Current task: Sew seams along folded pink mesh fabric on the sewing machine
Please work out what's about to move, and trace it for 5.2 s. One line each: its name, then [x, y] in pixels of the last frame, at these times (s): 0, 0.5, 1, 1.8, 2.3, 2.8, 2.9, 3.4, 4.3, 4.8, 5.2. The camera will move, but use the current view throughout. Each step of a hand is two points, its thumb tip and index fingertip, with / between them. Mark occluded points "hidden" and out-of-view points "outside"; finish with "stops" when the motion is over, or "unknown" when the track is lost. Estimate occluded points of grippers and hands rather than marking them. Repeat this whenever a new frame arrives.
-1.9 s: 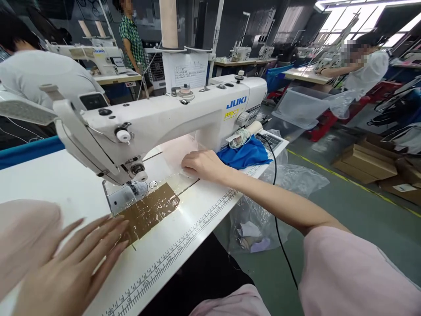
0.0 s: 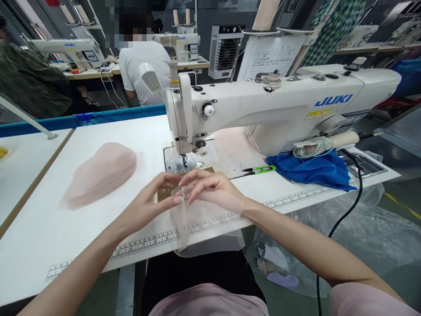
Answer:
sheer pink mesh fabric piece: [185, 219] [190, 196] [187, 186] [187, 182] [185, 180] [191, 184] [191, 183] [192, 179] [194, 178] stops
left hand: [182, 195]/[180, 184] [189, 181]/[182, 187] [185, 174]/[182, 180] [182, 175]/[183, 179] [181, 176]/[182, 179] [183, 178]/[181, 171] [184, 177]/[184, 172] [183, 176]/[194, 167] [187, 176]/[191, 167] [186, 175]/[192, 164] [184, 175]/[188, 166]
right hand: [188, 197]/[189, 202] [203, 171]/[192, 168] [187, 173]/[188, 176] [187, 176]/[185, 176] [190, 176]/[188, 178] [190, 171]/[189, 175] [190, 169]/[189, 173] [195, 169]/[193, 168] [195, 167]/[194, 167] stops

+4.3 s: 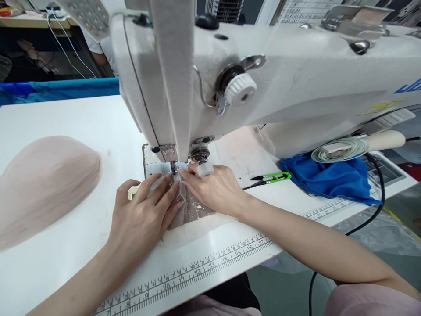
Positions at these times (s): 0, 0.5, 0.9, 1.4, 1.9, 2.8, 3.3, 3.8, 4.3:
sheer pink mesh fabric piece: [186, 201] [187, 200] [186, 197] [180, 204] [176, 188] [174, 185] [179, 192] [178, 198] [179, 198]
left hand: [175, 198]/[181, 181] [174, 196]/[183, 177] [171, 197]/[176, 181] [165, 222]/[165, 227] [171, 196]/[172, 198] [168, 188]/[168, 190] [172, 198]/[160, 218] [169, 223]/[184, 209] [169, 213]/[183, 199]
right hand: [187, 179]/[185, 176] [187, 177]/[184, 174] [191, 180]/[186, 177] [207, 211]/[206, 222] [197, 180]/[190, 186] [195, 175]/[187, 179] [193, 186]/[188, 191] [194, 205]/[193, 213] [192, 196]/[188, 204]

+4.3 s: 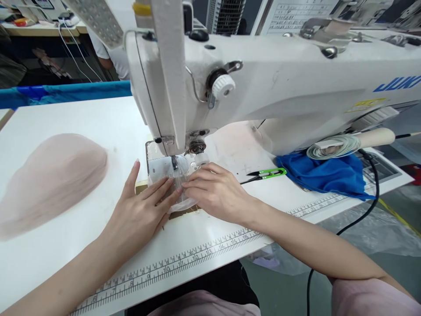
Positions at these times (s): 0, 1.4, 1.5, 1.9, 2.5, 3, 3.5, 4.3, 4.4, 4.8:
sheer pink mesh fabric piece: [180, 189] [177, 177] [176, 177] [176, 175] [176, 172] [176, 171] [175, 170] [173, 166] [170, 172] [170, 189]
left hand: [170, 202]/[183, 190] [169, 195]/[177, 186] [169, 195]/[177, 185] [169, 191]/[177, 180] [167, 186]/[175, 179] [167, 183]/[174, 177] [166, 180]/[175, 175] [171, 187]/[167, 180] [172, 189]/[166, 187] [166, 182]/[173, 177]
right hand: [191, 187]/[188, 195] [189, 182]/[187, 189] [188, 182]/[186, 188] [188, 180]/[184, 186] [187, 178]/[180, 179] [186, 177]/[180, 178] [187, 173]/[182, 176] [193, 172]/[180, 174] [193, 174]/[179, 176] [188, 182]/[181, 186]

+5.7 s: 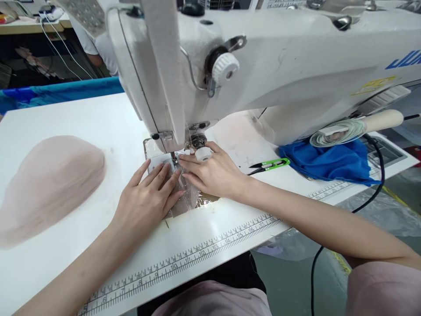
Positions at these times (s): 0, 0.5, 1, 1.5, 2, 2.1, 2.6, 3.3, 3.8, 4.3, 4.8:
sheer pink mesh fabric piece: [182, 184] [183, 184] [183, 182] [178, 177] [182, 183] [181, 183] [180, 179] [178, 173] [177, 170] [173, 160] [173, 161]
left hand: [180, 191]/[179, 172] [181, 190]/[180, 171] [182, 192]/[179, 169] [173, 199]/[177, 194] [179, 201]/[182, 184] [179, 200]/[182, 184] [177, 197]/[183, 180] [177, 199]/[180, 182] [179, 201]/[177, 184] [177, 191]/[176, 169] [175, 183]/[168, 159]
right hand: [184, 171]/[181, 164] [185, 169]/[181, 164] [186, 170]/[181, 165] [187, 208]/[188, 187] [189, 190]/[188, 191] [189, 190]/[189, 191] [188, 185]/[188, 188] [186, 182]/[185, 184] [187, 184]/[183, 182] [183, 176]/[178, 171] [185, 174]/[182, 168]

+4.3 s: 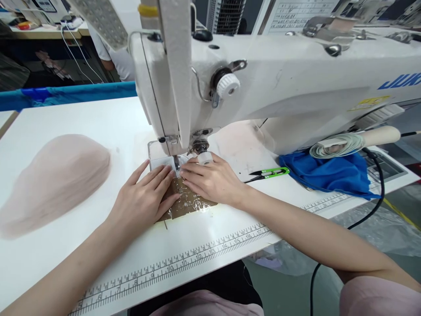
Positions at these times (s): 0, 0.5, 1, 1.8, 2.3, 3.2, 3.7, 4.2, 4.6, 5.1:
sheer pink mesh fabric piece: [176, 163] [176, 164] [167, 176] [166, 226] [167, 229] [165, 231] [165, 232] [166, 229] stops
left hand: [178, 193]/[178, 172] [176, 186]/[171, 162] [157, 194]/[162, 199] [181, 214]/[176, 209] [184, 217]/[178, 213] [181, 217]/[178, 213] [181, 214]/[179, 213] stops
right hand: [185, 179]/[180, 174] [186, 176]/[184, 171] [186, 182]/[178, 176] [178, 210]/[179, 203] [182, 181]/[185, 185] [177, 202]/[180, 200] [182, 197]/[179, 197] [185, 192]/[183, 197] [183, 194]/[183, 197] [186, 195]/[180, 196]

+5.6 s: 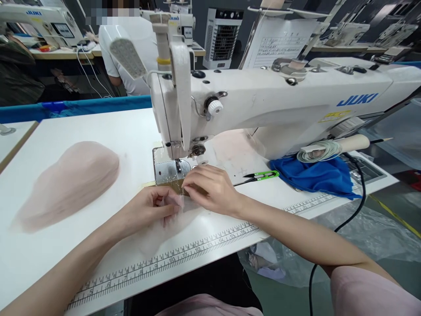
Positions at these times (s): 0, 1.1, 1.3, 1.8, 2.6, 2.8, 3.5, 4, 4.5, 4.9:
sheer pink mesh fabric piece: [170, 220] [176, 209] [180, 212] [182, 222] [190, 223] [188, 221] [190, 236] [185, 224] [186, 224] [199, 241]
left hand: [183, 207]/[181, 208] [179, 192]/[178, 187] [175, 190]/[177, 178] [179, 193]/[184, 180] [193, 204]/[181, 201] [187, 196]/[182, 199] [186, 203]/[181, 206] [177, 195]/[179, 196] [179, 195]/[180, 196] [195, 211]/[186, 221]
right hand: [187, 183]/[184, 188] [188, 197]/[183, 189] [188, 194]/[181, 179] [186, 203]/[188, 197] [180, 186]/[191, 195] [185, 182]/[186, 193] [184, 201]/[186, 199] [186, 194]/[184, 189] [188, 194]/[184, 194] [193, 208]/[196, 213]

